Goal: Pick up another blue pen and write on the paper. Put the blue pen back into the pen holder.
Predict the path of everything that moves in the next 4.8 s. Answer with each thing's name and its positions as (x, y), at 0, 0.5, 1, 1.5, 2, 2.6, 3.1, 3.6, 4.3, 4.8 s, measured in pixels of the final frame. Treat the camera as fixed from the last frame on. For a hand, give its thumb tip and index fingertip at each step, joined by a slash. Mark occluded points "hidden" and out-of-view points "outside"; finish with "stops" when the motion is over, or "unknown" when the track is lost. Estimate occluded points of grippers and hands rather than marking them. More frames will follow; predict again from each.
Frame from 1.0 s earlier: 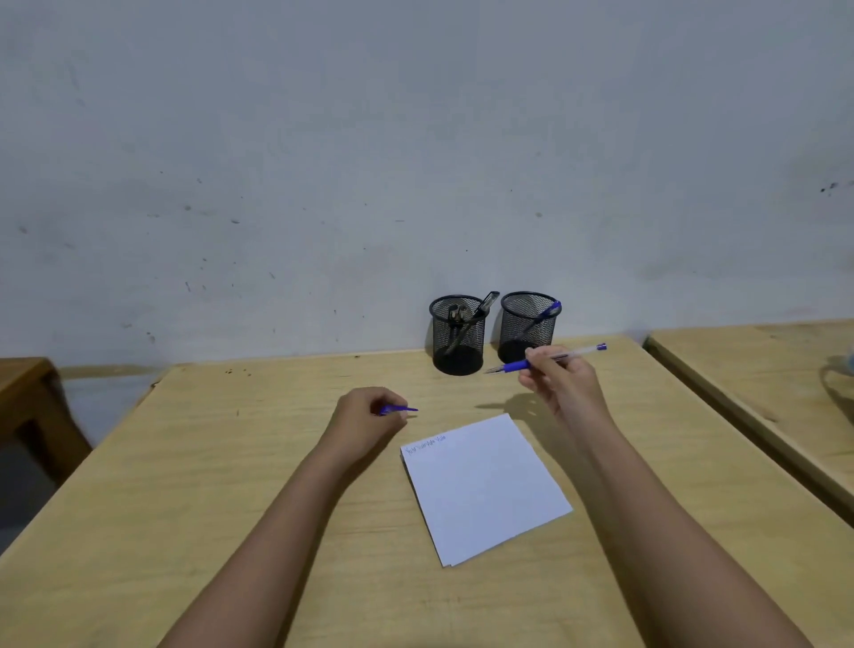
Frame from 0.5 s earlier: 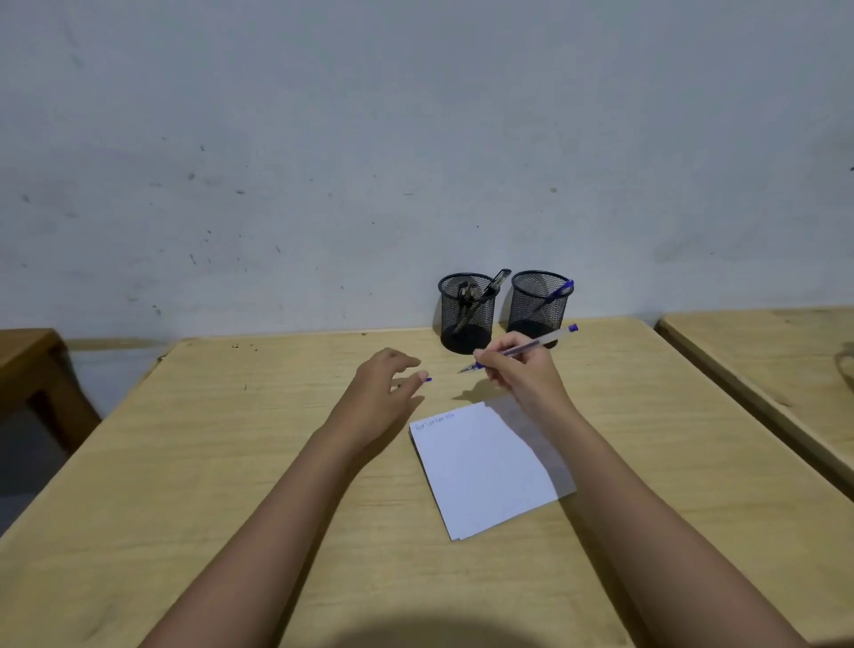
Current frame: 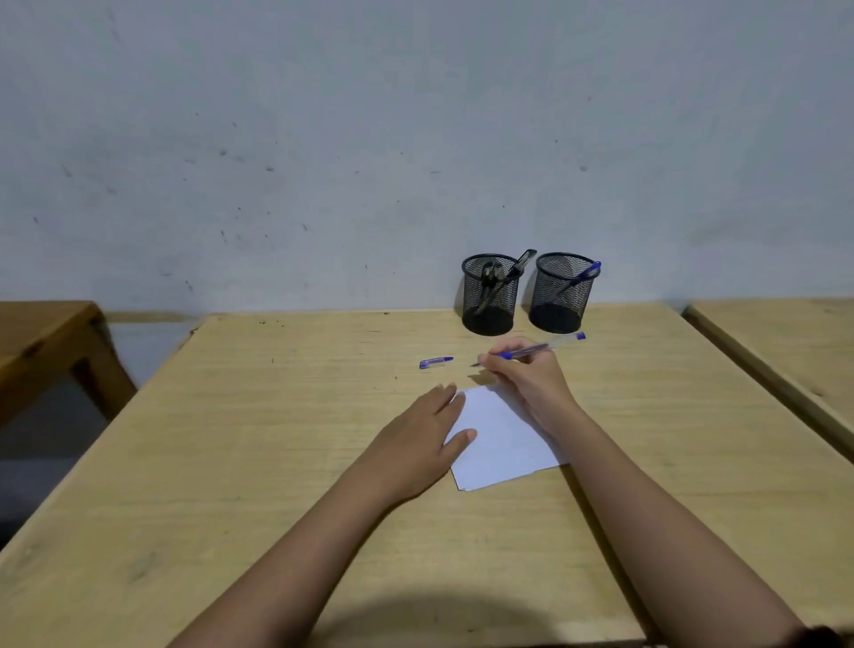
blue ballpoint pen: (530, 350) (517, 352) (516, 347) (513, 347) (515, 344) (514, 343) (526, 348) (552, 319) (557, 330) (557, 326)
blue pen cap: (435, 362) (435, 362) (435, 362) (435, 362) (435, 362) (435, 362) (435, 362) (435, 362) (462, 334) (488, 331)
left hand: (473, 427)/(465, 388) (486, 448)/(466, 385) (485, 446)/(465, 387) (487, 445)/(465, 387) (486, 445)/(464, 387) (486, 445)/(464, 387) (483, 446)/(463, 388) (438, 361)/(436, 363) (458, 347)/(457, 338) (485, 343)/(484, 330)
right hand: (479, 356)/(486, 349) (468, 364)/(485, 359) (471, 372)/(491, 367) (472, 374)/(491, 369) (472, 373)/(489, 371) (473, 373)/(486, 370) (474, 351)/(483, 347) (502, 333)/(509, 323) (511, 334)/(510, 329) (510, 329)/(513, 325)

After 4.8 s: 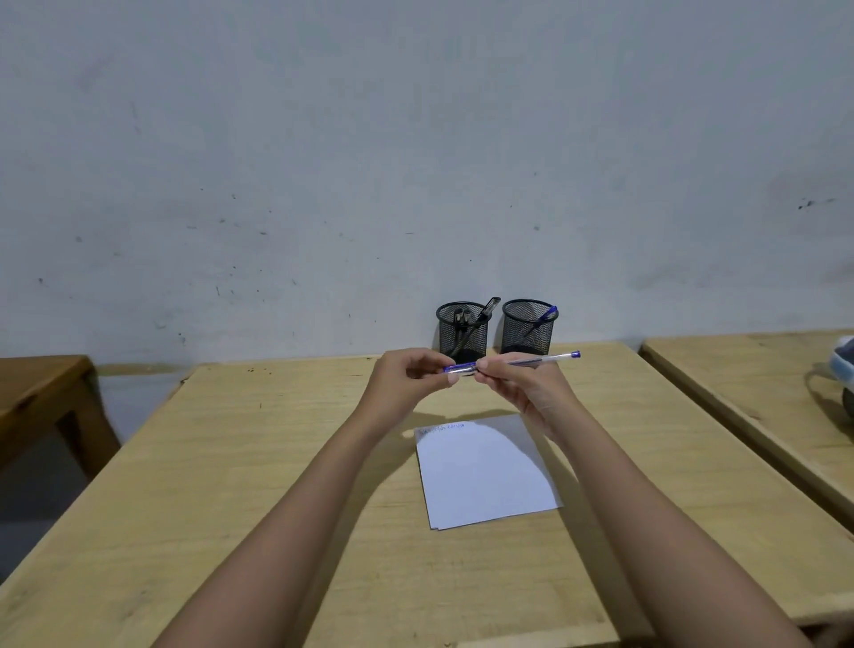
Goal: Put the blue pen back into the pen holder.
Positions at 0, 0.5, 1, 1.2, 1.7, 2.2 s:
blue ballpoint pen: (516, 362) (515, 353) (529, 348) (521, 349) (542, 356) (643, 292)
blue pen cap: (459, 369) (457, 354) (466, 349) (463, 342) (515, 312) (689, 268)
left hand: (456, 379)/(455, 368) (455, 364)/(456, 350) (461, 359)/(464, 344) (456, 348)/(457, 334) (516, 310)/(515, 297) (539, 331)/(515, 308)
right hand: (477, 365)/(479, 362) (474, 354)/(477, 349) (487, 349)/(488, 347) (522, 349)/(515, 344) (542, 385)/(546, 370) (613, 300)/(624, 295)

